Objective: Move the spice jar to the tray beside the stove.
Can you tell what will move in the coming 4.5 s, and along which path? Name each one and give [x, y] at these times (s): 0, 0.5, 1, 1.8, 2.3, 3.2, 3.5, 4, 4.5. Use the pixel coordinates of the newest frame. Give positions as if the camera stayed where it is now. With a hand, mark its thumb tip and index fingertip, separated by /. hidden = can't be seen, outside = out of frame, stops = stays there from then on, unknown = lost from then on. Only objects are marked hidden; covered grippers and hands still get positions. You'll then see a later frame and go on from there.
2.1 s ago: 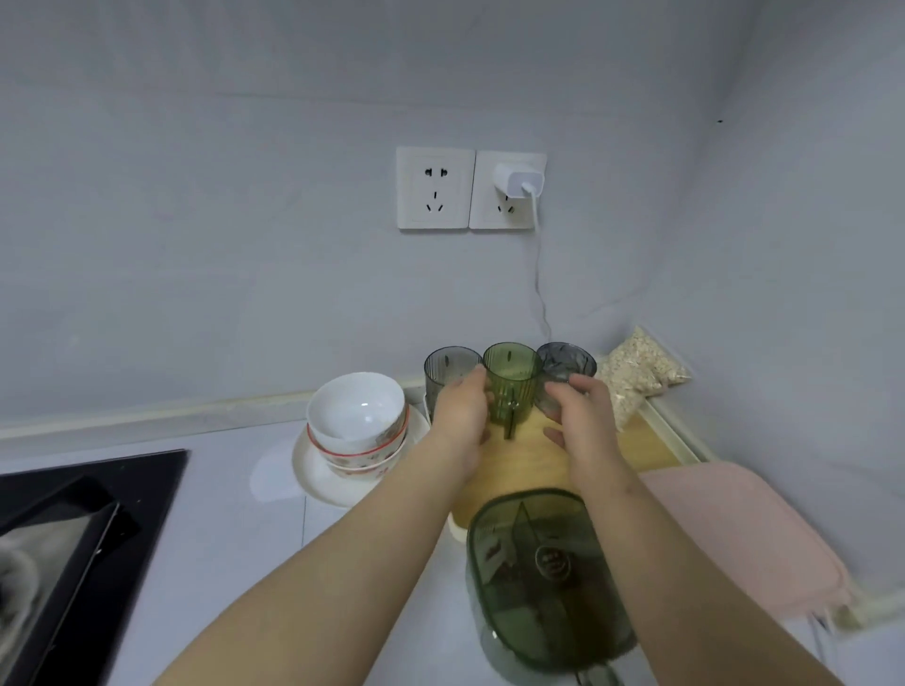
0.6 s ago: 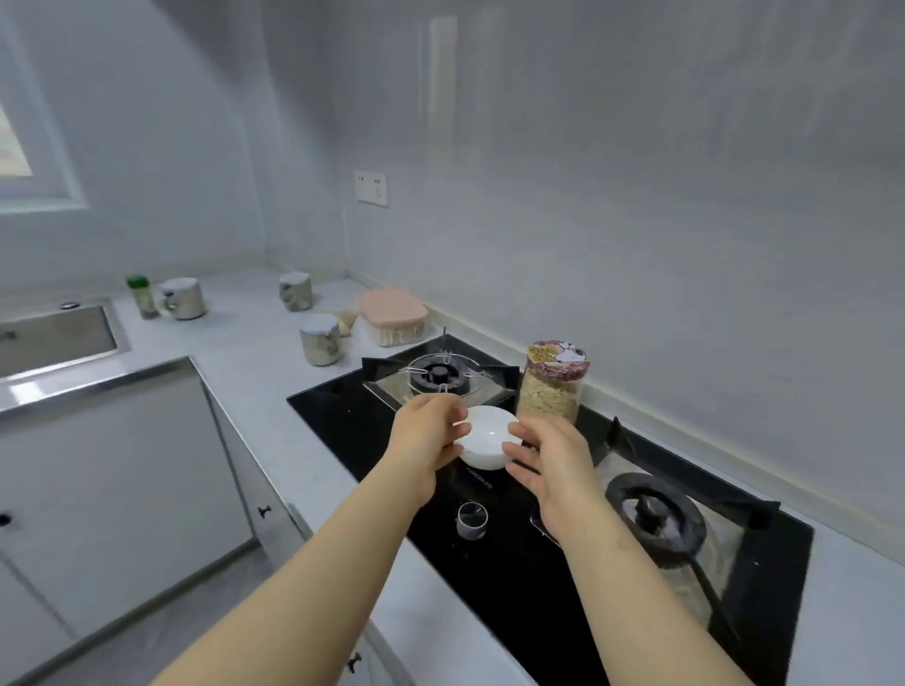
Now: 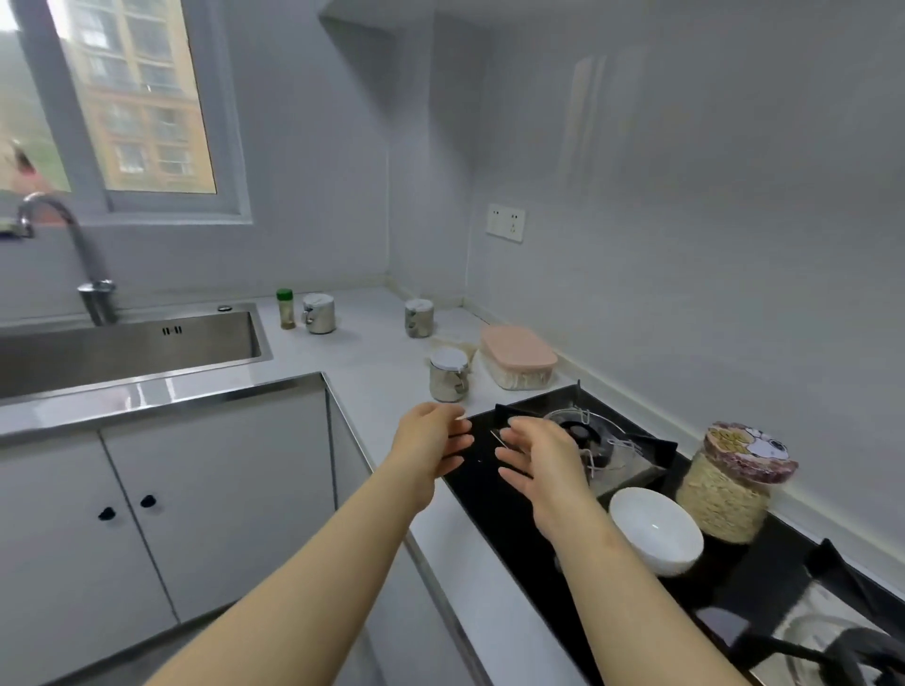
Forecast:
white-lidded clear seasoning cup with handle: [448, 375] [448, 375] [448, 375] [420, 367] [379, 344] [364, 332] [364, 332] [364, 333] [365, 340]
green-capped spice jar: [286, 308] [286, 308] [286, 308] [286, 308] [286, 308] [288, 307] [288, 308] [281, 306] [298, 266]
left hand: [460, 409]/[466, 409] [340, 370]/[348, 371] [380, 328]/[383, 330] [394, 321]/[397, 325] [329, 305]/[331, 305] [289, 297]/[287, 290] [285, 291]/[285, 290] [283, 296]/[275, 288] [299, 253]/[293, 243]
right hand: [514, 422]/[507, 418] [394, 387]/[390, 386] [432, 337]/[428, 335] [402, 348]/[424, 331] [364, 325]/[382, 313] [350, 315]/[366, 304] [350, 314]/[366, 303] [350, 319]/[366, 304] [350, 326]/[366, 312]

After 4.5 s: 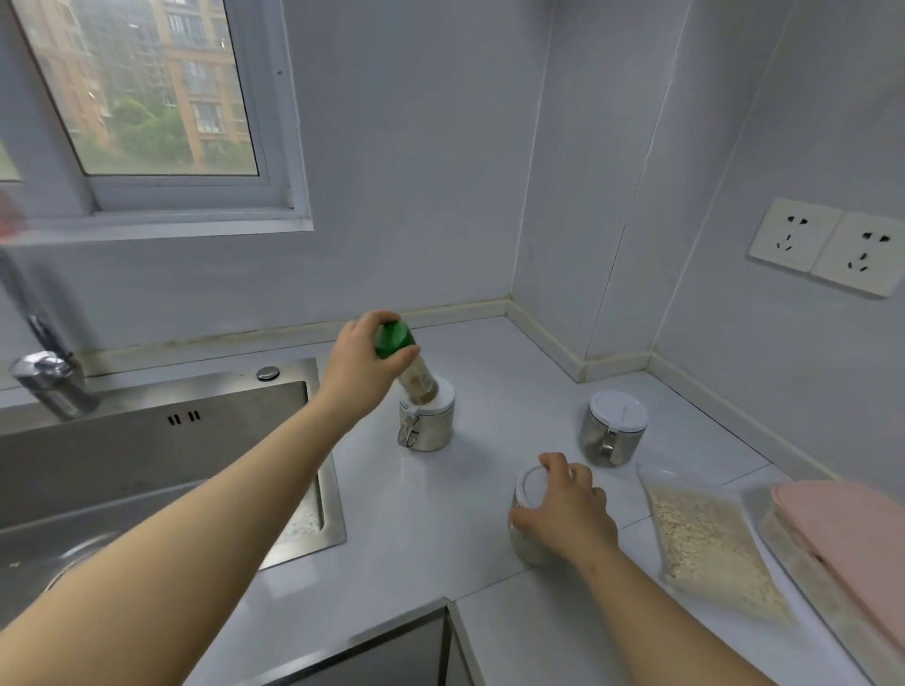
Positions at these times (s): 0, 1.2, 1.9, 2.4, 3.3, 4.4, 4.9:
white-lidded clear seasoning cup with handle: [534, 515] [565, 569] [587, 585] [602, 606] outside hidden hidden
green-capped spice jar: [407, 362] [507, 539] [513, 544] [520, 578] [632, 624] hidden hidden
left hand: [413, 340]/[398, 312] [528, 525]/[519, 479] [528, 536]/[518, 489] [540, 578]/[520, 520] [661, 644]/[631, 592] unknown
right hand: [515, 504]/[539, 453] [533, 548]/[568, 492] [624, 592]/[616, 618] [623, 635]/[618, 667] outside unknown

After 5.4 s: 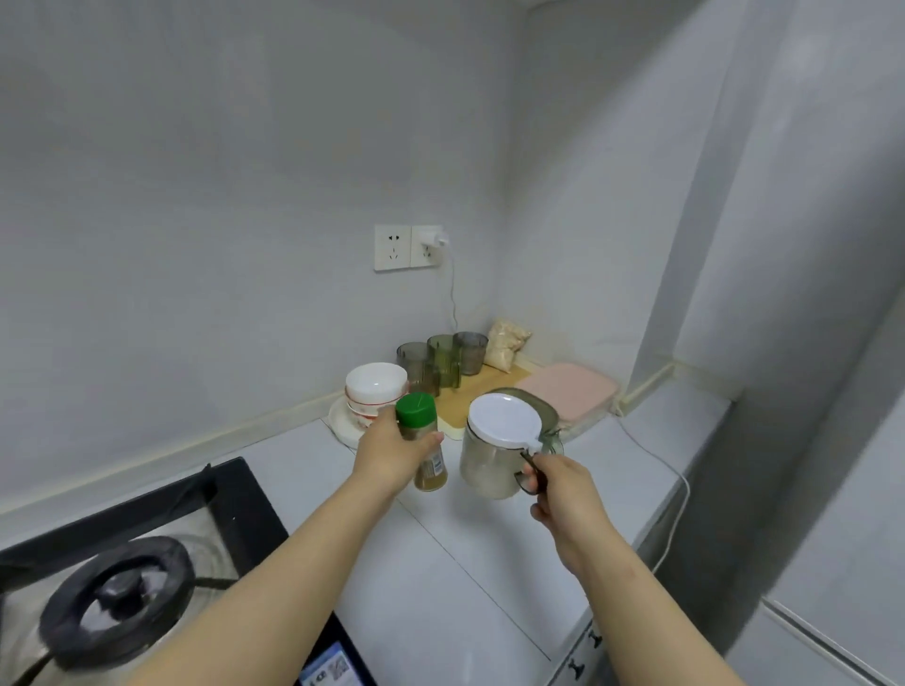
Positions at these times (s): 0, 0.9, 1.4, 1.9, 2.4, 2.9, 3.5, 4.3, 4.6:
white-lidded clear seasoning cup with handle: [499, 446] [494, 332] [465, 361] [463, 378] stops
green-capped spice jar: [423, 441] [427, 369] [419, 380] [424, 391] [416, 370] [447, 344] [486, 352] [481, 380] [481, 383]
left hand: [440, 427]/[417, 406] [444, 355]/[422, 351] [434, 366]/[412, 363] [441, 377]/[417, 373] [431, 358]/[410, 353] [459, 340]/[445, 330] [475, 379]/[441, 367] [465, 389]/[457, 361] [464, 388]/[458, 360]
right hand: [536, 468]/[532, 473] [511, 341]/[508, 341] [481, 361]/[480, 362] [476, 374]/[475, 377] [476, 340]/[471, 351] [445, 331]/[448, 324] [481, 334]/[484, 330] [481, 377]/[477, 368] [482, 381]/[477, 372]

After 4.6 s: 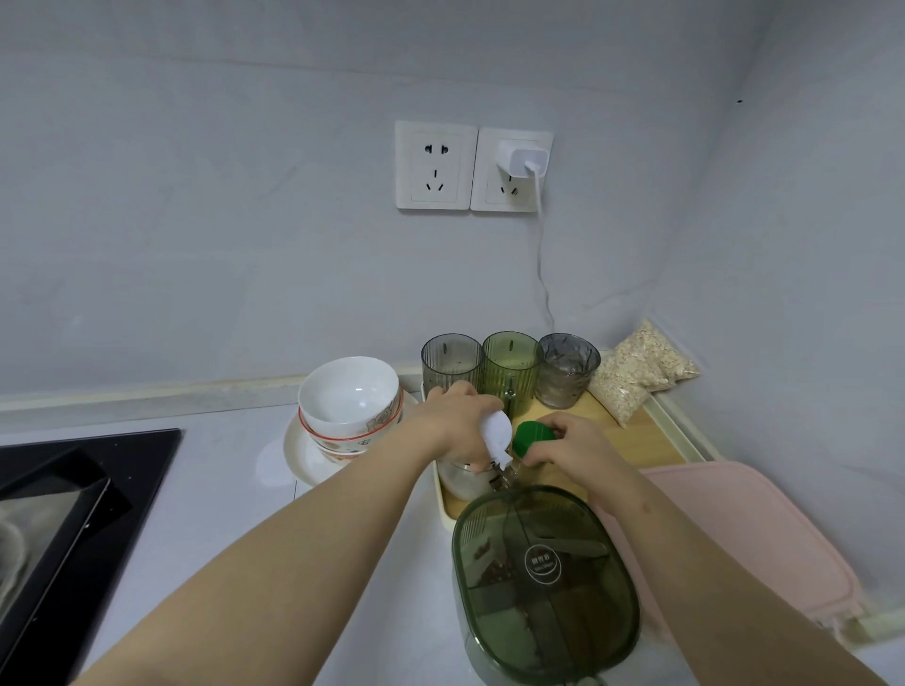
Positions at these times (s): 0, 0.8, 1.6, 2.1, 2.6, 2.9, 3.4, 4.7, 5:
white-lidded clear seasoning cup with handle: [478, 453] [476, 448] [477, 446] [474, 440] [462, 434] stops
green-capped spice jar: [532, 453] [531, 458] [530, 457] [531, 457] [531, 462] [531, 462] [531, 462] [471, 444] [459, 475]
left hand: [479, 459]/[503, 398] [497, 451]/[475, 380] [493, 467]/[488, 392] [484, 453]/[476, 386] [498, 399]/[481, 360] [519, 398]/[508, 358] [524, 392]/[511, 355] [383, 394]/[401, 376] [390, 422]/[403, 404]
right hand: [519, 459]/[521, 436] [510, 441]/[510, 432] [502, 456]/[508, 429] [503, 462]/[507, 435] [526, 393]/[529, 353] [552, 388]/[559, 363] [566, 374]/[573, 373] [463, 448]/[465, 412] [449, 473]/[455, 438]

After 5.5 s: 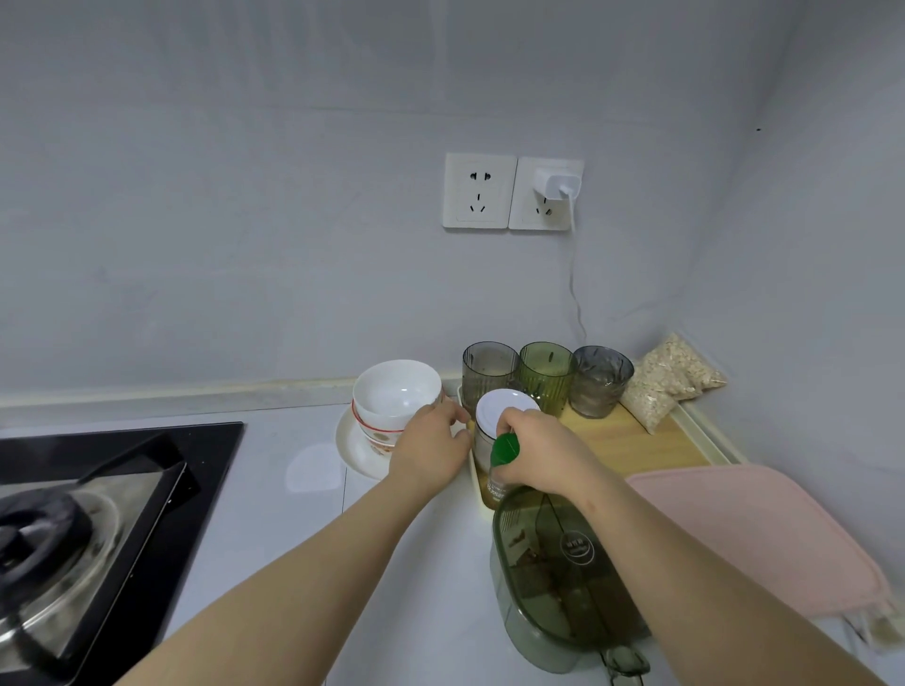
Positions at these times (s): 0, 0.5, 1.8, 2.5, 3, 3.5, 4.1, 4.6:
right hand: [493, 472]/[499, 438] [483, 420]/[494, 397] unknown

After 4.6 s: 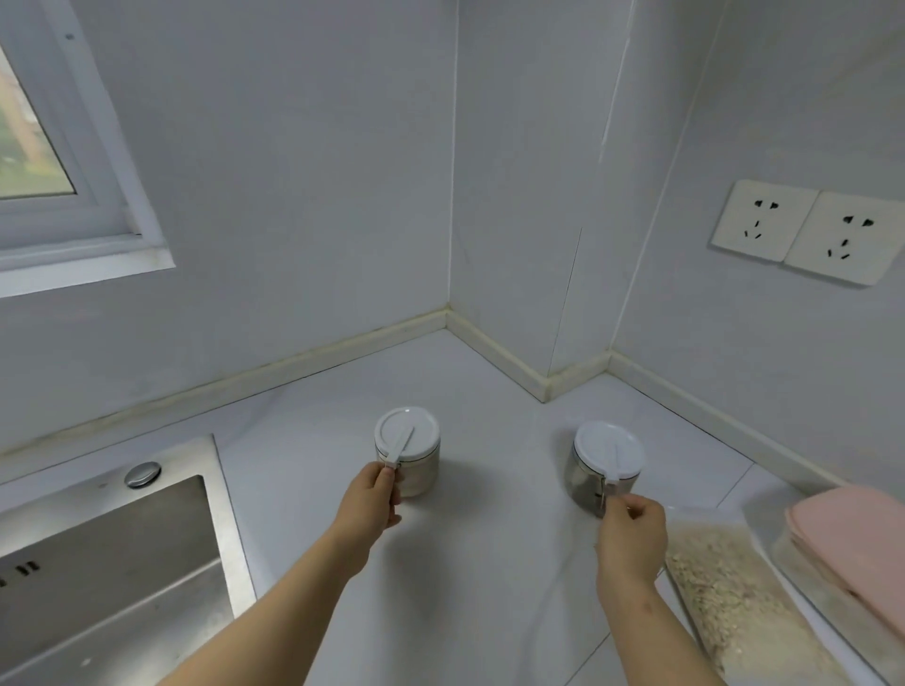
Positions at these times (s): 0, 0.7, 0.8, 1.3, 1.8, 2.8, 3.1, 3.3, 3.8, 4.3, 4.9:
white-lidded seasoning cup with white contents: [407, 450] [407, 450] [408, 451] [407, 455] [406, 465] [624, 643] outside hidden hidden hidden hidden
white-lidded smoky seasoning cup with handle: [604, 465] [559, 472] [524, 475] [471, 474] [475, 470] outside hidden hidden hidden hidden hidden
left hand: [386, 470]/[403, 480] [388, 470]/[406, 480] [388, 472]/[407, 481] [391, 477]/[412, 488] [389, 487]/[409, 499] [576, 643]/outside outside unknown
right hand: [611, 492]/[613, 500] [555, 509]/[546, 510] [528, 518]/[519, 520] [491, 503]/[477, 509] [484, 502]/[470, 508] outside unknown

